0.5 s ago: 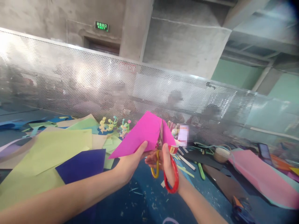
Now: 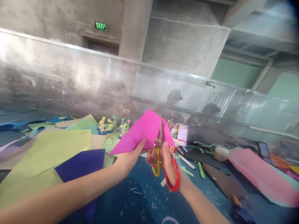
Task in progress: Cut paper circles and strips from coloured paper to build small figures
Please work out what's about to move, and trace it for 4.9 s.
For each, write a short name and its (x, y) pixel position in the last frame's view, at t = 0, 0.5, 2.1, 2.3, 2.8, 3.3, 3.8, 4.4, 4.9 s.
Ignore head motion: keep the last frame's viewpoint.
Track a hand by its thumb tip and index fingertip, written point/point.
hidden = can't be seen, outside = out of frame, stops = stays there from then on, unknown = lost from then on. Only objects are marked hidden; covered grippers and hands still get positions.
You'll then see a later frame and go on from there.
magenta paper sheet: (144, 133) (145, 134) (141, 130) (141, 130) (139, 126) (140, 128) (130, 130) (131, 128) (133, 128)
red and yellow scissors: (162, 154) (164, 154) (166, 152) (166, 152) (166, 152) (165, 153) (158, 159) stops
left hand: (145, 141)/(144, 140) (146, 144)/(147, 144) (142, 140)/(141, 136) (142, 137)/(141, 135) (138, 132)/(138, 128) (144, 133)/(147, 134) (148, 141)/(147, 141) (145, 136)/(145, 141) (146, 136)/(146, 142)
right hand: (165, 142)/(155, 160) (168, 142)/(158, 160) (167, 142)/(164, 161) (166, 142)/(165, 162) (165, 142)/(167, 163) (164, 142)/(164, 162) (157, 148)/(157, 170) (157, 148)/(154, 167) (159, 149)/(159, 174)

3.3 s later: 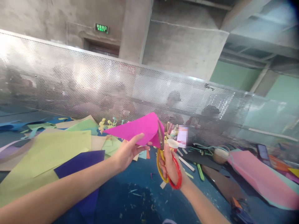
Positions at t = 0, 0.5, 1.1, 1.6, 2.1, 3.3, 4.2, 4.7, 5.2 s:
magenta paper sheet: (140, 129) (130, 131) (132, 129) (134, 129) (134, 128) (129, 125) (135, 128) stops
red and yellow scissors: (165, 155) (158, 160) (158, 162) (159, 162) (160, 159) (157, 162) (158, 162) stops
left hand: (144, 135)/(147, 135) (148, 142)/(146, 143) (145, 137)/(145, 142) (146, 138)/(146, 144) (144, 136)/(144, 142) (142, 133)/(143, 132) (146, 139)/(145, 143) (147, 140)/(146, 143) (146, 139)/(145, 140)
right hand: (164, 144)/(163, 164) (157, 150)/(157, 172) (157, 150)/(154, 168) (159, 151)/(159, 176) (160, 150)/(160, 171) (154, 153)/(157, 173) (158, 149)/(154, 169) (161, 150)/(158, 175) (158, 151)/(160, 172)

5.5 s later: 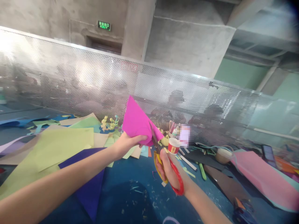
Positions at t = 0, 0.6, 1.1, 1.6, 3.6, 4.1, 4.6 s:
magenta paper sheet: (138, 123) (139, 120) (140, 119) (144, 117) (153, 122) (155, 122) (155, 122)
right hand: (160, 149)/(162, 169) (158, 150)/(162, 170) (157, 150)/(163, 169) (158, 149)/(166, 171) (163, 149)/(159, 175) (160, 150)/(159, 171) (158, 151)/(159, 171)

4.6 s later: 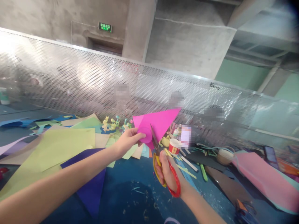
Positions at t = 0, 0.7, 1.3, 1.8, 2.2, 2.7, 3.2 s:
magenta paper sheet: (156, 123) (158, 124) (159, 128) (158, 131) (160, 134) (163, 136) (163, 137)
small magenta paper circle: hidden hidden (141, 129) (142, 131) (145, 134) stops
left hand: (146, 135)/(146, 140) (143, 132)/(141, 137) (141, 128)/(143, 133) (146, 130)/(144, 135) (147, 134)/(144, 140) stops

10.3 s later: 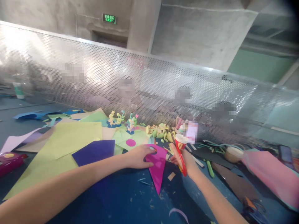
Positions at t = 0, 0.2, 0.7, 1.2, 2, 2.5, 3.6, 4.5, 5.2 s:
magenta paper sheet: (157, 165) (157, 165) (157, 165) (160, 152) (162, 145) (160, 164) (143, 127) (153, 133) (152, 135)
red and yellow scissors: hidden hidden (169, 154) (178, 150) (177, 157) hidden (161, 159) hidden (164, 157)
left hand: (154, 163)/(157, 152) (154, 167)/(158, 153) (155, 169)/(154, 149) (150, 153)/(148, 152) (153, 155)/(156, 155) (146, 142)/(153, 151) (140, 124)/(138, 122) (150, 133)/(149, 132) (151, 133)/(151, 131)

